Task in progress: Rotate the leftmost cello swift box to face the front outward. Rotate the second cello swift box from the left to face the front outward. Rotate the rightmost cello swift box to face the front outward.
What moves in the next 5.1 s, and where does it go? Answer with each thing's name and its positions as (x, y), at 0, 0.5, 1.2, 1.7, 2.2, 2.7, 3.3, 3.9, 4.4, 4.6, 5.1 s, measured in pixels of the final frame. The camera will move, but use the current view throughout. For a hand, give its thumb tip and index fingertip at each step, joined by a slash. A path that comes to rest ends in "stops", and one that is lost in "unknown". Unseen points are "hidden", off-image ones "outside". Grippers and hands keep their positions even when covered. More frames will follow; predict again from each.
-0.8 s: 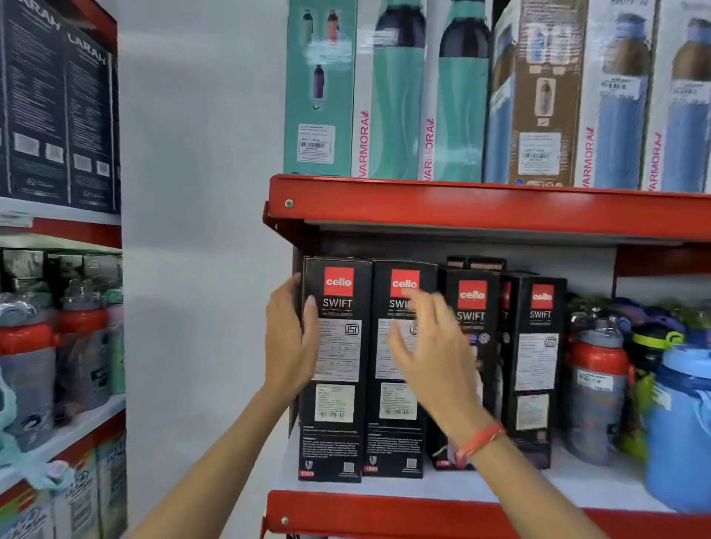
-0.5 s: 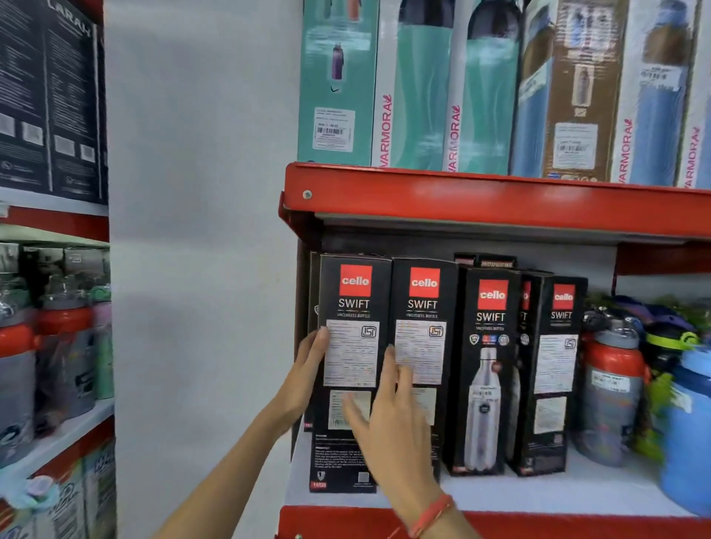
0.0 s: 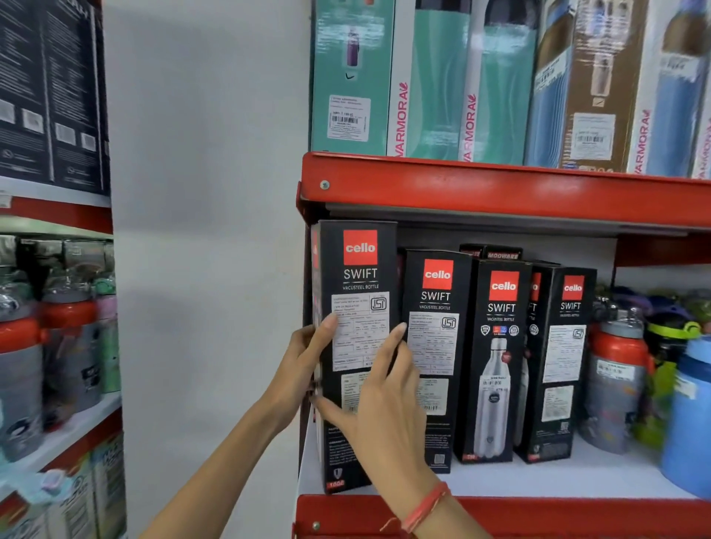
black Cello Swift bottle box: (355, 353) (339, 353) (352, 359) stops
black Cello Swift bottle box: (431, 361) (431, 361) (431, 361) (432, 358) (470, 355) (448, 352) (437, 358) stops
smaller black Cello Swift bottle box: (559, 363) (559, 363) (559, 363) (559, 363) (559, 363) (559, 363) (559, 363) (558, 362) (599, 353) (598, 358) (566, 362)
left hand: (337, 318)/(338, 323) (329, 377)/(302, 299) (349, 378)/(317, 316) (355, 372)/(337, 325) (441, 377)/(403, 323) (463, 384)/(408, 312) (439, 381)/(394, 331) (515, 377)/(513, 357) (607, 381)/(545, 333) (622, 393)/(565, 328) (571, 389)/(532, 337)
right hand: (310, 390)/(401, 322) (348, 391)/(376, 309) (371, 363)/(388, 324) (388, 377)/(456, 330) (440, 378)/(508, 299) (466, 387)/(482, 297) (455, 370)/(470, 308) (525, 369)/(589, 344) (620, 369)/(624, 318) (645, 378)/(622, 314) (582, 371)/(577, 320)

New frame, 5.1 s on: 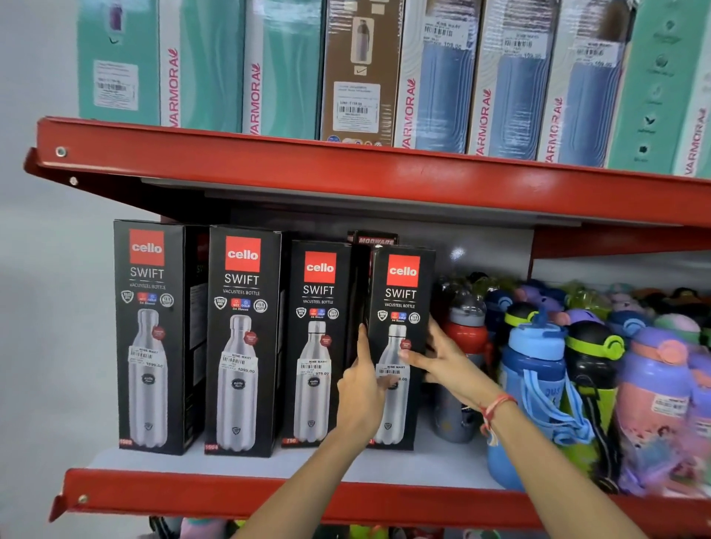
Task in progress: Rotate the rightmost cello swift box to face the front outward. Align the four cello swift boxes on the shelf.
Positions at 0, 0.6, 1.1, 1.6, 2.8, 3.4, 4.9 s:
black Cello Swift bottle box: (156, 338) (156, 338) (153, 336) (129, 340) (122, 344) stops
black Cello Swift bottle box: (242, 341) (242, 341) (242, 341) (242, 341) (240, 340) (220, 348) (217, 347)
left hand: (389, 375)/(358, 322) (301, 375)/(309, 360) (97, 375)/(104, 353) (9, 403)/(80, 363) (184, 396)/(194, 375) (133, 434)/(168, 396) (294, 427)/(272, 406)
right hand: (398, 357)/(412, 306) (377, 354)/(411, 308) (145, 403)/(184, 361) (110, 400)/(163, 360) (242, 395)/(272, 369) (217, 440)/(248, 397) (330, 429)/(328, 407)

